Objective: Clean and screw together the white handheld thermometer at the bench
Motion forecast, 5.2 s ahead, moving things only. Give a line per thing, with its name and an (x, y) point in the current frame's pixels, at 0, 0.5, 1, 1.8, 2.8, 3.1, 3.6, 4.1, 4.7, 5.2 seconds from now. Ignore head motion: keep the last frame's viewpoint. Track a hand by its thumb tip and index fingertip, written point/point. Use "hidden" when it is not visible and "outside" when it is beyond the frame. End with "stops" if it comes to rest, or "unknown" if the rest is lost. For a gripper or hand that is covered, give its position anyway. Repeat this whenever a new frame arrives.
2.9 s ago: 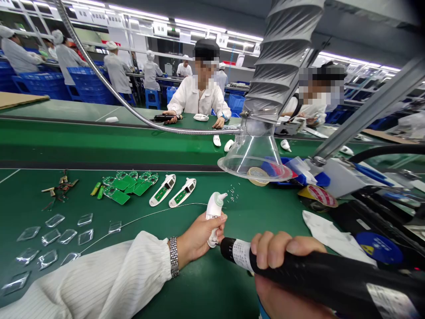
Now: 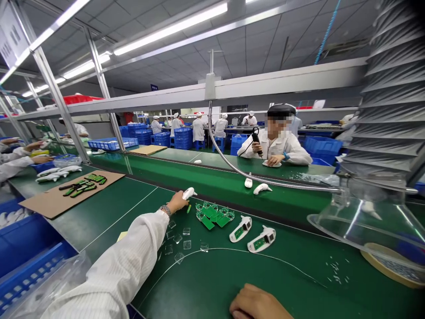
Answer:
white handheld thermometer: (189, 193) (189, 192) (157, 227) (250, 252) (284, 256) (288, 259) (301, 271) (289, 265) (282, 265) (287, 268)
green battery: hidden hidden (169, 228) (266, 270) (296, 265) (292, 268) (302, 274) (292, 277) (286, 276) (288, 280)
green battery: (189, 209) (189, 209) (208, 226) (276, 286) outside outside outside (279, 284) (294, 275) (281, 286)
left hand: (189, 199)/(187, 197) (191, 196)/(191, 198) (173, 228)/(171, 224) (260, 257)/(257, 251) (267, 242)/(273, 255) (270, 247)/(277, 258) (278, 260)/(287, 272) (276, 257)/(282, 264) (273, 253)/(279, 265) (278, 258)/(279, 269)

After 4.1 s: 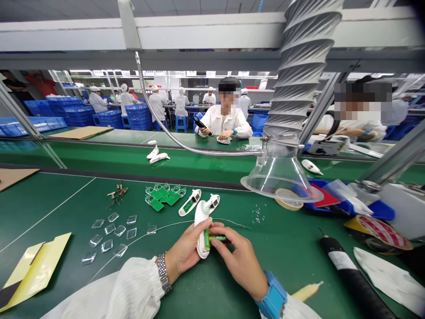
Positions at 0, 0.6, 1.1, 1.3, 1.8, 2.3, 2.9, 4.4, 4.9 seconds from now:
white handheld thermometer: (202, 229) (201, 230) (204, 232) (208, 232) (208, 230) (193, 206) (186, 162) (137, 165) (137, 165)
green battery: (218, 237) (228, 228) (216, 240) (213, 241) (209, 250) hidden hidden hidden hidden
left hand: (211, 219)/(216, 224) (209, 217)/(214, 225) (213, 219)/(214, 227) (214, 220)/(217, 228) (221, 230)/(222, 224) (194, 216)/(194, 200) (188, 167)/(185, 168) outside unknown
right hand: (214, 240)/(207, 232) (223, 228)/(218, 222) (217, 232)/(216, 226) (212, 236)/(214, 233) (210, 240)/(215, 229) (216, 234)/(214, 230) (204, 245)/(205, 248) (154, 276)/(164, 280) (154, 283)/(168, 272)

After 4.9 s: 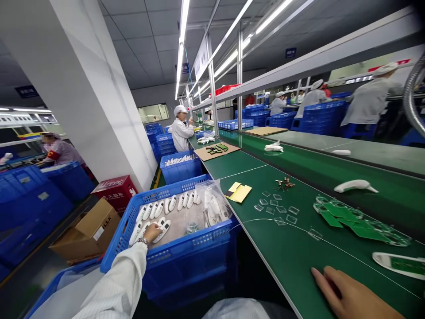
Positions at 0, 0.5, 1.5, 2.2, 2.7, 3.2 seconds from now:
white handheld thermometer: (159, 230) (170, 210) outside outside outside outside
left hand: (163, 226)/(160, 226) (176, 216)/(175, 216) outside outside outside outside
right hand: (311, 272)/(326, 286) (312, 273)/(334, 296) outside outside outside outside

